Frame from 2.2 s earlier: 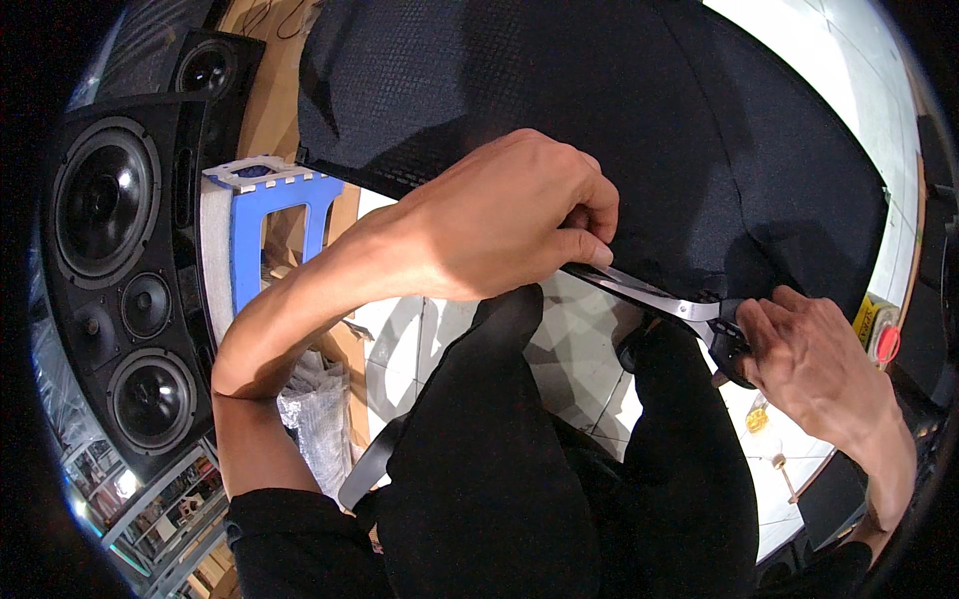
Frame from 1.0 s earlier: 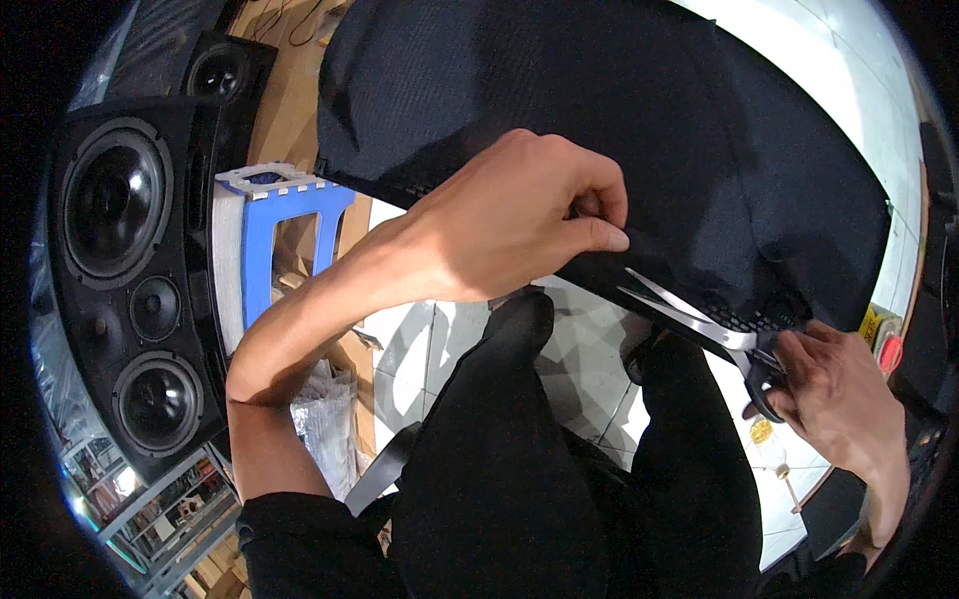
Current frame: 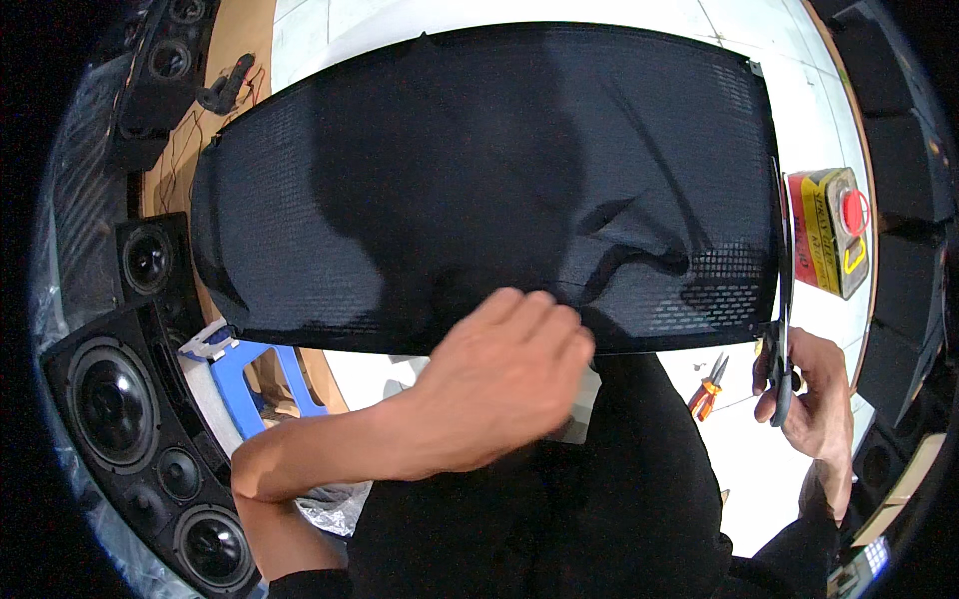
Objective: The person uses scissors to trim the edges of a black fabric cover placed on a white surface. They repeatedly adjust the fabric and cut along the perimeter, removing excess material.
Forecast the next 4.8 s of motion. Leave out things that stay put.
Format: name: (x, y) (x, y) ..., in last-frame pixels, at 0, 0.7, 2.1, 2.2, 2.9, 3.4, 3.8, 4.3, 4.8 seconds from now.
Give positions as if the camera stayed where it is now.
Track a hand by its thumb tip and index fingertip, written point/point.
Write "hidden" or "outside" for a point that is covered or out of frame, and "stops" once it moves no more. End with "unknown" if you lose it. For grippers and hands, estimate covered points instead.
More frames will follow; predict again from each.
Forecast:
black-handled scissors: (784, 307) (814, 319) (804, 337) (806, 342) (689, 368) (702, 357) (719, 369) (746, 401) (717, 451)
black fabric-covered speaker grille: (494, 187) (524, 183) (546, 171) (546, 173) (524, 173) (481, 185) (508, 165) (466, 149) (466, 149)
left hand: (547, 381)/(554, 345) (658, 365)/(668, 336) (681, 373)/(732, 330) (665, 372)/(719, 328) (524, 321)/(547, 215) (431, 212)/(405, 125) (324, 326)/(314, 292) (336, 561)/(350, 535) outside/(603, 570)
right hand: (748, 395)/(772, 381) (761, 388)/(774, 378) (767, 389)/(768, 388) (769, 391)/(768, 391) (673, 382)/(669, 388) (688, 370)/(680, 383) (691, 396)/(693, 398) (729, 436)/(770, 442) (726, 475)/(788, 467)

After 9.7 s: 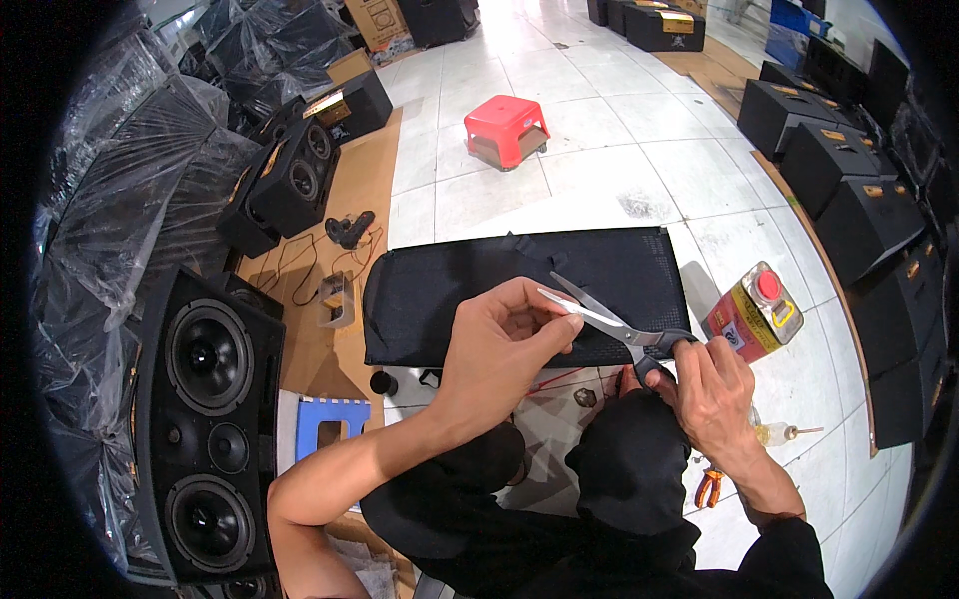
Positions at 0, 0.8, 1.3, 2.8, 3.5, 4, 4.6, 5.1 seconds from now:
black-handled scissors: (629, 335) (626, 334) (624, 333) (624, 334) (623, 333) (625, 322) (568, 296) (577, 325)
left hand: (578, 322)/(570, 320) (574, 312)/(563, 315) (573, 310)/(560, 314) (573, 315)/(584, 321) (574, 311)/(579, 318) (581, 305)/(587, 305) (582, 292)/(592, 306) (584, 342)/(589, 345)
right hand: (646, 370)/(680, 356) (644, 367)/(676, 359) (641, 368)/(676, 359) (642, 371)/(675, 359) (641, 370)/(674, 357) (638, 366)/(672, 351) (658, 344)/(665, 327) (599, 285)/(592, 267)

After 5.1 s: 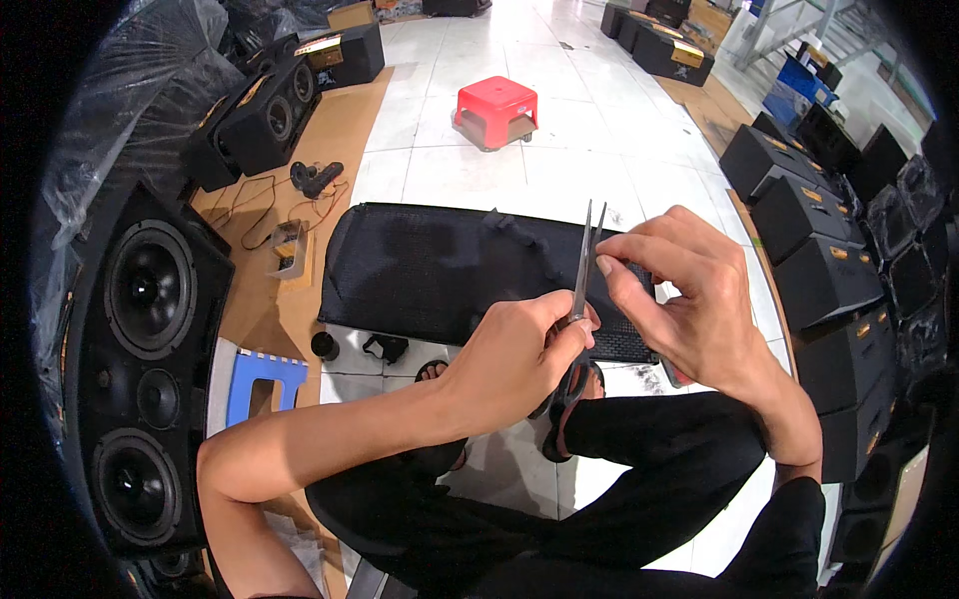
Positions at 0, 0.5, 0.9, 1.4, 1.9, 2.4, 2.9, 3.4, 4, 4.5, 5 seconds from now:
black-handled scissors: (577, 311) (584, 329) (583, 331) (582, 327) (578, 340) (587, 342) (585, 342) (593, 347) stops
left hand: (584, 329)/(583, 334) (594, 341)/(587, 347) (584, 351)/(581, 336) (575, 361)/(565, 345) (576, 363)/(570, 349) (585, 364)/(577, 354) (584, 361)/(576, 353) (591, 369)/(579, 364) stops
right hand: (622, 274)/(619, 255) (622, 294)/(620, 281) (626, 301)/(622, 293) (621, 308)/(623, 303) (622, 309)/(624, 304) (629, 311)/(630, 306) (627, 308)/(627, 305) (629, 312)/(639, 310) (637, 308)/(645, 304) (648, 305)/(660, 304) (656, 299)/(668, 297)

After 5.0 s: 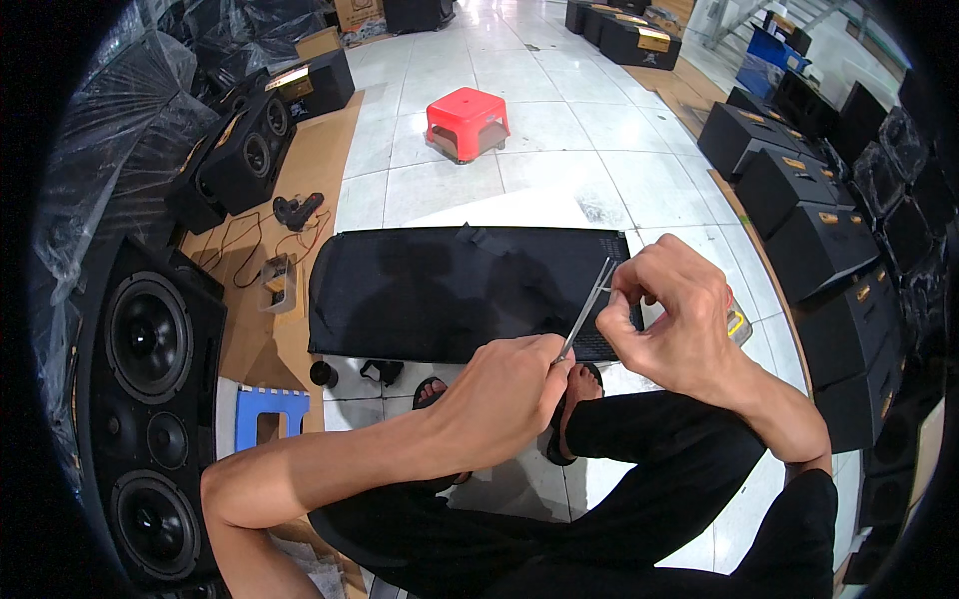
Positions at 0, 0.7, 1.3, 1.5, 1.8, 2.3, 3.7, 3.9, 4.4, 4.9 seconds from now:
black-handled scissors: (563, 353) (544, 349) (517, 336) stops
left hand: (568, 368)/(558, 365) (548, 358)/(541, 358) (530, 344)/(529, 349) (530, 344)/(528, 350) (528, 343)/(526, 348) (528, 343)/(527, 346) (532, 342)/(530, 349) (534, 342)/(531, 349) (537, 344)/(534, 348) (527, 344)/(525, 350)
right hand: (622, 298)/(634, 294) (633, 285)/(642, 283) (669, 258)/(653, 223) (677, 266)/(658, 210) (665, 273)/(651, 229) (664, 266)/(645, 250) (644, 253)/(634, 228) (648, 249)/(649, 223) (657, 245)/(653, 238) (645, 261)/(642, 256)

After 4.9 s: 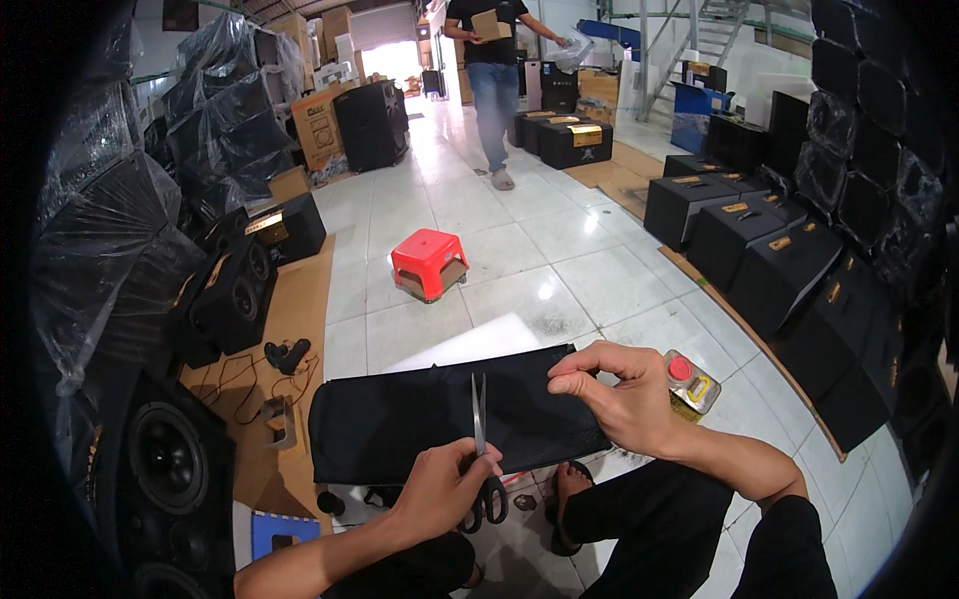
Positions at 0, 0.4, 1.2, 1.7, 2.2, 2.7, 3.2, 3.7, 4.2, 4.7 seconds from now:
black-handled scissors: (481, 452) (481, 451) (473, 445) (476, 447) (475, 447) (456, 441) (452, 436) (462, 444) (441, 473) (449, 480)
left hand: (489, 457)/(491, 463) (490, 457)/(493, 461) (485, 452)/(487, 461) (487, 452)/(491, 454) (486, 455)/(490, 458) (468, 452)/(472, 455) (464, 449)/(466, 458) (475, 452)/(476, 463) (451, 448)/(455, 455) (453, 445)/(457, 458)
right hand: (552, 381)/(553, 376) (549, 390)/(551, 377) (536, 396)/(532, 382) (539, 395)/(537, 386) (534, 418)/(534, 406) (522, 427)/(533, 407) (529, 443)/(529, 435) (524, 441)/(522, 422) (512, 418)/(542, 426) (530, 417)/(534, 414)

